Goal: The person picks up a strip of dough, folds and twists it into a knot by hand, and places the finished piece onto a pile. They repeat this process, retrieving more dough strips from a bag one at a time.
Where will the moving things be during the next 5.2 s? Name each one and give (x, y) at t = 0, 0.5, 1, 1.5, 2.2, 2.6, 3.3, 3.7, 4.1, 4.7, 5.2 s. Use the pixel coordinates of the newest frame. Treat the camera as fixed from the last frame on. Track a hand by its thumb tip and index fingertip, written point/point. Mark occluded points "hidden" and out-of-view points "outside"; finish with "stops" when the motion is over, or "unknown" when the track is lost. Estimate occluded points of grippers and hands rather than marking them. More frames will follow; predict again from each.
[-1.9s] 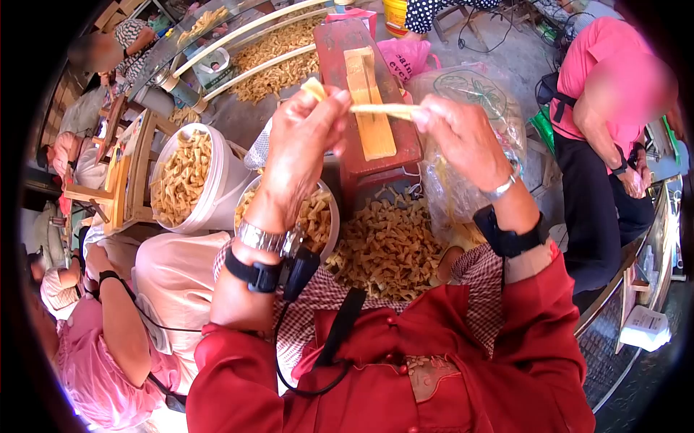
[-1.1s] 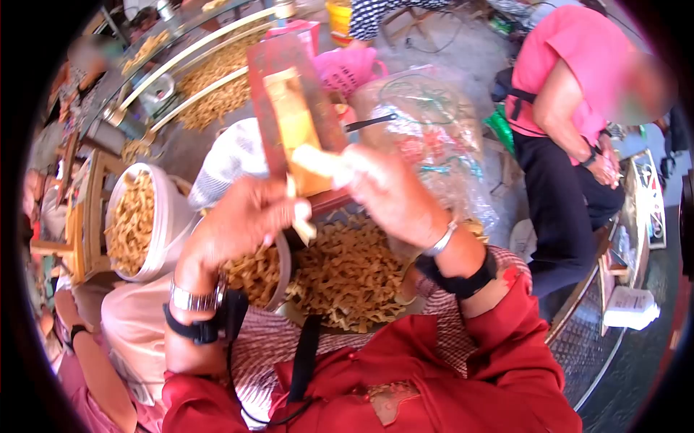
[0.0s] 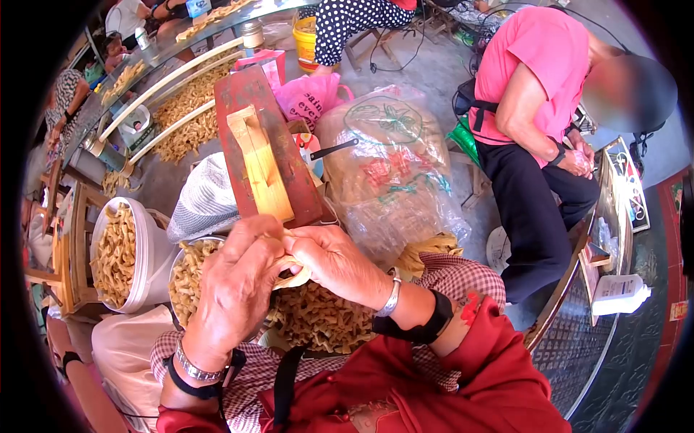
pale yellow dough strip: (293, 276) (277, 239) (287, 259) (277, 238) (259, 178) (294, 161) (293, 278) (309, 237) (289, 234) (282, 244) (301, 262)
left hand: (280, 258)/(280, 251) (282, 245)/(288, 221) (258, 229)/(305, 232) (220, 204)/(269, 212) (214, 166)/(222, 173) (232, 177)/(236, 190) (299, 231)/(313, 249) (286, 243)/(273, 270) (299, 259)/(291, 264) (276, 242)/(285, 213) (305, 270)/(313, 222)
right hand: (288, 241)/(290, 263) (294, 237)/(294, 241) (306, 226)/(301, 215) (310, 243)/(306, 249) (299, 187)/(311, 195) (308, 170)/(315, 173) (271, 347)/(287, 334) (321, 236)/(310, 237) (302, 233)/(302, 246) (294, 241)/(294, 235) (308, 240)/(301, 234)

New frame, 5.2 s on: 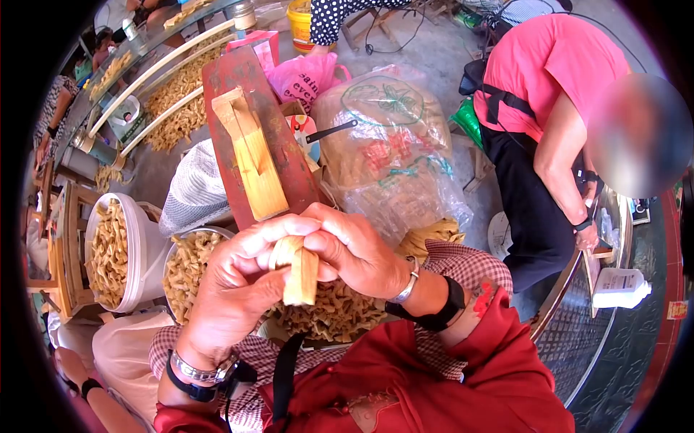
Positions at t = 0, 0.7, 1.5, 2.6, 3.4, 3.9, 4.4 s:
pale yellow dough strip: (297, 265) (309, 273) (256, 232) (262, 171) (318, 245) (302, 285) (300, 289)
left hand: (302, 275)/(310, 219) (293, 249)/(329, 253) (280, 231)/(288, 229) (239, 208)/(235, 229) (314, 244)/(319, 257) (306, 255)/(311, 280) (280, 269)/(275, 268)
right hand: (305, 240)/(296, 231) (312, 241)/(294, 199) (301, 241)/(299, 246) (282, 177)/(290, 178) (267, 340)/(281, 329) (311, 247)/(297, 227) (282, 248)/(282, 266)

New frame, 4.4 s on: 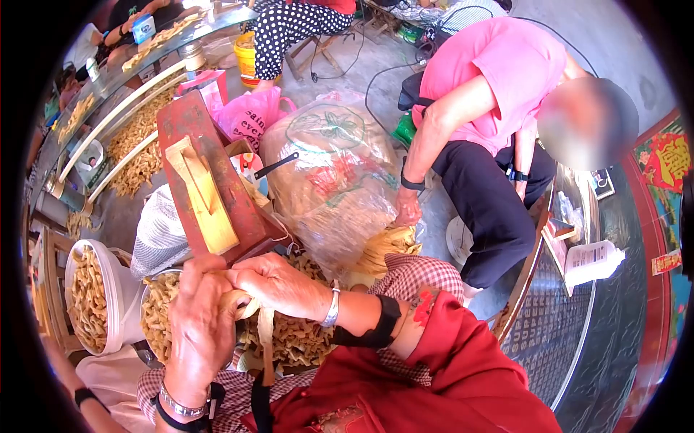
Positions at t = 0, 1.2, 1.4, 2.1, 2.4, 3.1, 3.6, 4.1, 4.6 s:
pale yellow dough strip: (254, 310) (224, 293) (225, 294) (229, 265) (220, 277) (199, 178) (204, 278) (261, 275) (248, 269)
left hand: (233, 293)/(228, 292) (206, 261)/(228, 242) (187, 261)/(230, 261) (185, 242)/(213, 252) (210, 258)/(212, 261) (173, 177)/(176, 188) (221, 280)/(215, 303) (267, 287)/(276, 298) (240, 278)/(235, 273)
right hand: (234, 276)/(238, 292) (223, 264)/(222, 254) (235, 252)/(229, 241) (259, 259)/(267, 261) (235, 282)/(239, 285) (228, 170)/(238, 168) (217, 284)/(221, 280) (242, 377)/(245, 366) (246, 250)/(247, 256)

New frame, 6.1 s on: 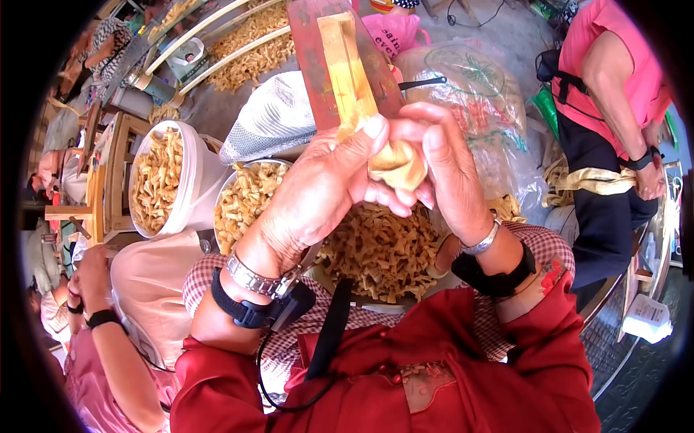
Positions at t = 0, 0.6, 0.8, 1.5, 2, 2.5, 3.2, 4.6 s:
pale yellow dough strip: (395, 165) (390, 153) (385, 154) (372, 200) (388, 208) (405, 172) (395, 192) (406, 171)
left hand: (376, 111)/(420, 136) (371, 128)/(381, 141) (366, 132)/(364, 137) (312, 184)/(358, 166) (395, 181)/(418, 206) (406, 182)/(417, 172) (375, 146)/(393, 152) (395, 149)/(410, 150)
right hand: (442, 121)/(405, 120) (398, 160)/(404, 152) (398, 165)/(403, 160) (416, 196)/(419, 185) (418, 179)/(408, 156) (410, 163)/(384, 129) (380, 202)/(397, 166) (418, 163)/(421, 152)

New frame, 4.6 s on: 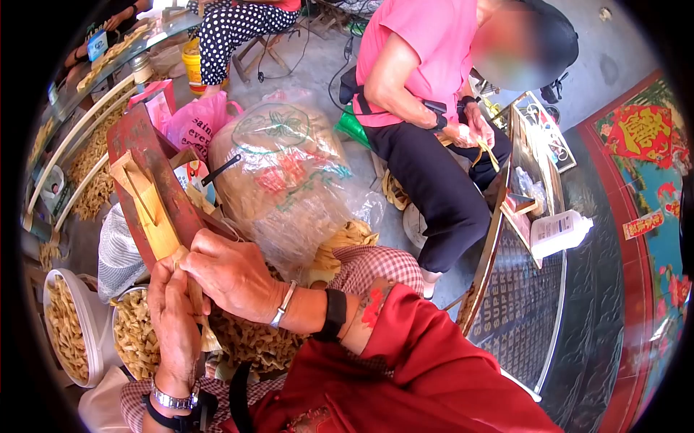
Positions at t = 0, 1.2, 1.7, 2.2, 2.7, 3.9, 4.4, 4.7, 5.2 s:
pale yellow dough strip: (190, 279) (186, 278) (183, 279) (195, 269) (204, 263) (214, 264) (201, 249) (199, 246) (196, 259)
left hand: (177, 265)/(189, 260) (185, 274)/(187, 269) (180, 265)/(174, 271) (194, 271)/(193, 266) (207, 284)/(203, 260) (211, 282)/(215, 255) (196, 278)/(189, 237) (191, 279)/(178, 233) (186, 279)/(187, 268)
right hand: (194, 269)/(190, 262) (192, 272)/(191, 262) (192, 267)/(181, 267) (204, 254)/(199, 258) (210, 238)/(207, 242) (213, 227)/(216, 250) (216, 205)/(202, 238) (184, 264)/(190, 278) (194, 253)/(194, 255)

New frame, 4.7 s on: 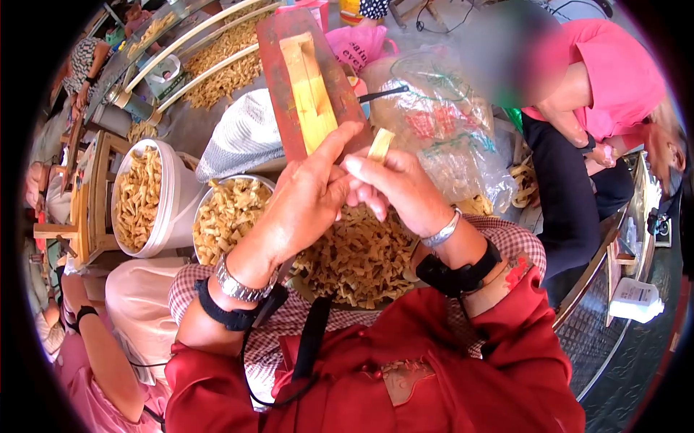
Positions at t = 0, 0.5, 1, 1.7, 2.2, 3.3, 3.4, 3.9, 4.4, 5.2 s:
pale yellow dough strip: (377, 149) (370, 161) (351, 121) (330, 93) (308, 110) (286, 141) (270, 145) hidden hidden hidden
left hand: (352, 179)/(356, 128) (349, 177)/(352, 167) (325, 139)/(330, 142) (286, 84)/(284, 90) (313, 92)/(314, 95) (290, 120)/(285, 138) (272, 127)/(267, 145) (252, 199)/(245, 205) (267, 195)/(253, 199) (343, 251)/(323, 251)
right hand: (355, 160)/(348, 178) (371, 154)/(369, 155) (373, 102)/(366, 105) (341, 81)/(340, 84) (324, 93)/(325, 99) (370, 69)/(364, 62) (368, 76)/(364, 65) (460, 143)/(454, 144) (454, 220)/(455, 225) (425, 242)/(427, 239)

